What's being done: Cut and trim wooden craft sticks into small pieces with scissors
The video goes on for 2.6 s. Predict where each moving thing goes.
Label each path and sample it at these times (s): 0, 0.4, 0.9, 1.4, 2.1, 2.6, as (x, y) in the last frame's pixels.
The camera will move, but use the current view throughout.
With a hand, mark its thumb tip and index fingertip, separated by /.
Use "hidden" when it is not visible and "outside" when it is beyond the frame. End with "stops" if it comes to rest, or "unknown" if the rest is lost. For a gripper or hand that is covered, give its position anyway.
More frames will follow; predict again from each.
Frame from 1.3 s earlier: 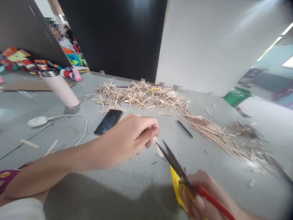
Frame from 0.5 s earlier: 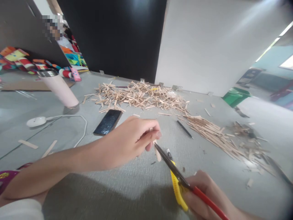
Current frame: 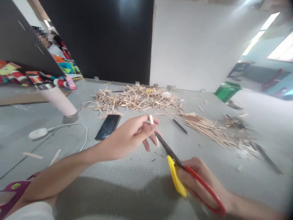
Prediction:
red and yellow handled scissors: (182, 167) (183, 167) (184, 171) (182, 171) (182, 174) (182, 176)
wooden craft stick: (154, 130) (154, 130) (154, 134) (153, 138) (151, 146) (150, 152)
left hand: (160, 127)/(160, 128) (159, 136)/(163, 130) (154, 144)/(161, 141) (146, 148)/(150, 152) (142, 152)/(147, 163) (141, 154)/(141, 167)
right hand: (170, 178)/(192, 192) (174, 170)/(192, 194) (179, 176)/(184, 181) (178, 177)/(187, 186) (177, 177)/(200, 202) (179, 182)/(192, 196)

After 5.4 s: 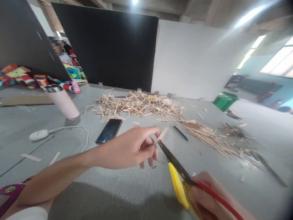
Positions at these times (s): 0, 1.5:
wooden craft stick: (160, 137) (156, 145)
left hand: (158, 147)/(157, 150) (147, 150)/(150, 159)

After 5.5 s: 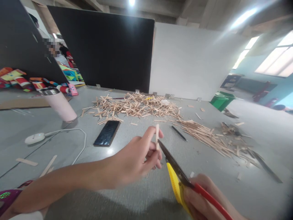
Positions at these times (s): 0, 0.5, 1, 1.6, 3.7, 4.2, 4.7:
left hand: (163, 154)/(162, 142) (160, 154)/(163, 143) (156, 156)/(159, 147) (155, 148)/(159, 145) (162, 152)/(160, 148) (160, 152)/(159, 150) (155, 149)/(156, 147)

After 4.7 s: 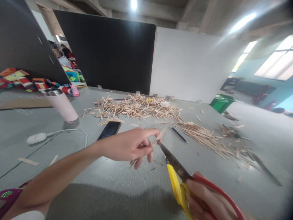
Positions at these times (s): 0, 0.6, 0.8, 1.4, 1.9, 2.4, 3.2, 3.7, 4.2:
red and yellow handled scissors: (187, 178) (190, 179) (189, 180) (189, 182) (191, 173) (195, 181) (196, 184) (192, 187) (190, 186)
wooden craft stick: (159, 137) (158, 133) (159, 135) (159, 136) (159, 132) (161, 134) (155, 135) (158, 137) (154, 146)
left hand: (156, 149)/(157, 147) (160, 144)/(158, 142) (161, 148)/(159, 146) (162, 149)/(163, 145) (162, 143)/(162, 143) (163, 145)/(162, 140) (154, 136)/(164, 137) (152, 132)/(155, 136) (156, 142)/(158, 136)
right hand: (192, 178)/(206, 219) (192, 179)/(190, 206) (187, 182)/(196, 218) (181, 182)/outside (190, 174)/(193, 205) (198, 186)/(198, 212) (199, 199)/(200, 214) (192, 198)/(189, 198) (191, 198)/(187, 196)

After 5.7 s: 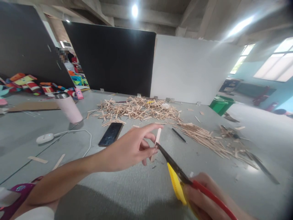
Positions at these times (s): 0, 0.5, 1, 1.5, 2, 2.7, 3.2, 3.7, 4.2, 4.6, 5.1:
red and yellow handled scissors: (187, 181) (188, 180) (186, 178) (184, 179) (186, 176) (186, 178) (186, 176) (186, 174) (187, 176) stops
left hand: (160, 149)/(163, 125) (154, 148)/(166, 130) (152, 150)/(166, 132) (148, 151)/(164, 143) (151, 147)/(164, 140) (152, 148)/(164, 140) (151, 150)/(160, 147) (150, 148)/(159, 148) (151, 150)/(160, 146) (151, 152)/(160, 148) (150, 152)/(161, 149)
right hand: (184, 185)/(190, 203) (184, 182)/outside (187, 179)/(196, 209) (180, 181)/(196, 205) (183, 175)/(198, 209) (186, 180)/(196, 206) (182, 177)/(211, 217) (180, 174)/(210, 211) unknown

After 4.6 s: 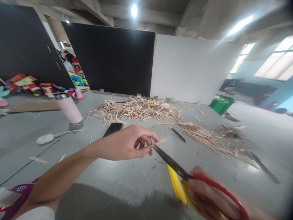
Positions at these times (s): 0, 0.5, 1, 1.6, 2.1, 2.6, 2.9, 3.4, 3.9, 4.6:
red and yellow handled scissors: (187, 177) (186, 178) (187, 183) (189, 184) (188, 184) (187, 181) (190, 167) (176, 153) (174, 153) (173, 153)
wooden craft stick: (157, 144) (157, 144) (156, 147) (155, 148) (155, 149) (156, 149) (153, 139) (144, 116) (144, 119) (149, 121)
left hand: (150, 152)/(159, 148) (149, 152)/(160, 149) (150, 154)/(161, 152) (148, 155)/(160, 152) (149, 157)/(160, 154) (145, 154)/(159, 152) (152, 145)/(159, 141) (151, 125)/(151, 131) (148, 129)/(148, 138) (154, 132)/(155, 129)
right hand: (181, 180)/(211, 214) (180, 177)/(211, 217) (193, 186)/(199, 206) (194, 184)/(199, 211) (185, 185)/outside (183, 181)/(210, 218) (186, 166)/(201, 201) (173, 153)/(179, 160) (176, 156)/(177, 158) (175, 156)/(177, 159)

